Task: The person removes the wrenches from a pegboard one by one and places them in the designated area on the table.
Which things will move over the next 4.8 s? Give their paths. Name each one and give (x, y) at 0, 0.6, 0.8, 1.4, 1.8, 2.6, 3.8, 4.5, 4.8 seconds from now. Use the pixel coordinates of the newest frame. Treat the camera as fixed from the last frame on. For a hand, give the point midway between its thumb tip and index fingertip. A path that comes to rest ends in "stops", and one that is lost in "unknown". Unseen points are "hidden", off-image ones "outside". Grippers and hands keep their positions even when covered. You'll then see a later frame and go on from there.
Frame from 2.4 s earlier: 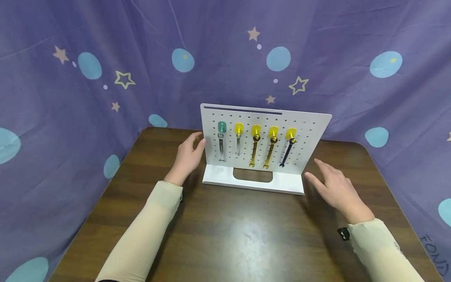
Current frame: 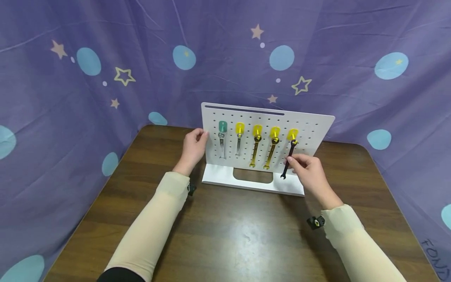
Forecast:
purple wrench: (289, 159) (290, 162) (290, 163) (289, 165) (290, 165) (292, 164) (296, 171) (300, 179) (304, 181)
right hand: (282, 159) (283, 159) (282, 160) (283, 161) (284, 160) (284, 159) (289, 167) (294, 176) (297, 179)

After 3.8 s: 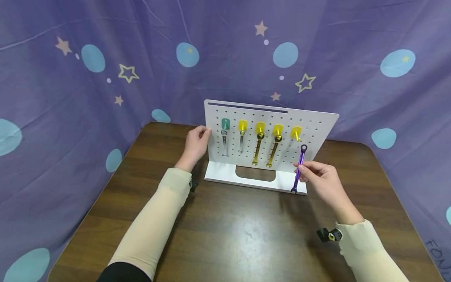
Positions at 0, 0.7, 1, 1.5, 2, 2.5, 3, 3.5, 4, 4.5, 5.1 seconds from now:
purple wrench: (299, 169) (303, 177) (307, 180) (309, 184) (312, 187) (314, 189) (316, 191) (317, 193) (317, 195) (316, 196) (315, 198)
right hand: (292, 166) (296, 175) (300, 177) (303, 181) (306, 183) (308, 185) (309, 187) (310, 189) (310, 191) (310, 194) (309, 196)

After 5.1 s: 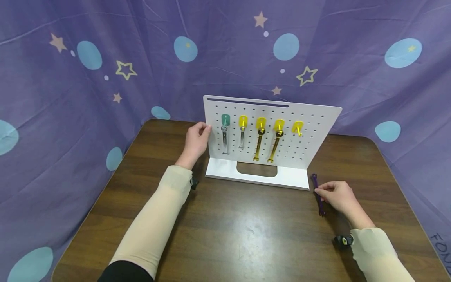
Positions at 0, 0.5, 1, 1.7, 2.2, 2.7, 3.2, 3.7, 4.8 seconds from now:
right hand: (312, 192) (313, 195) (314, 193) (307, 175) (302, 173) (294, 167) (286, 162) (276, 155) (269, 151)

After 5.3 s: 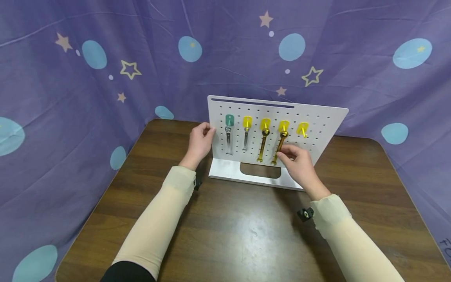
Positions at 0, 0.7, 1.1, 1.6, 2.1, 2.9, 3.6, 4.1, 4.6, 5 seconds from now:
gold wrench: (279, 148) (279, 151) (279, 154) (279, 156) (279, 158) (280, 160) (280, 160) (281, 159) (285, 162) (289, 167)
right hand: (272, 152) (273, 153) (274, 156) (273, 158) (273, 159) (274, 160) (274, 160) (275, 159) (279, 162) (284, 167)

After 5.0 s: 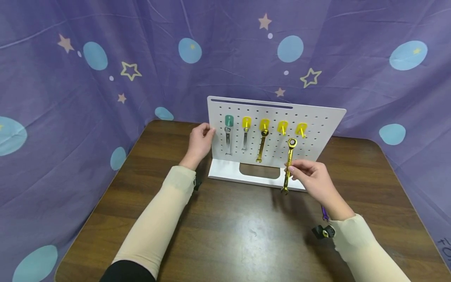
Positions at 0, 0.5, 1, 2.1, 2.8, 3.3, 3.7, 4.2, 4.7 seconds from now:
gold wrench: (288, 167) (292, 171) (297, 174) (309, 180) (317, 186) (320, 189) (323, 190) (326, 192) (329, 193)
right hand: (283, 167) (287, 172) (292, 173) (304, 179) (312, 183) (315, 185) (317, 187) (320, 188) (323, 191)

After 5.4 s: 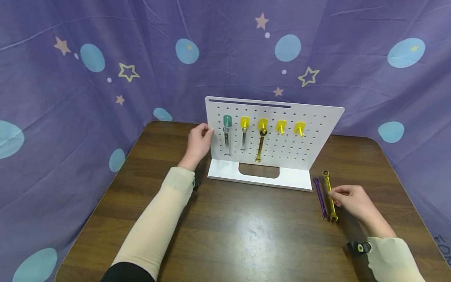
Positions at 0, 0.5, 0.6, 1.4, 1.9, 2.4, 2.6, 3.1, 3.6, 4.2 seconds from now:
right hand: (324, 194) (325, 196) (325, 196) (325, 197) (327, 198) (327, 198) (326, 199) (327, 190) (321, 180) (312, 179)

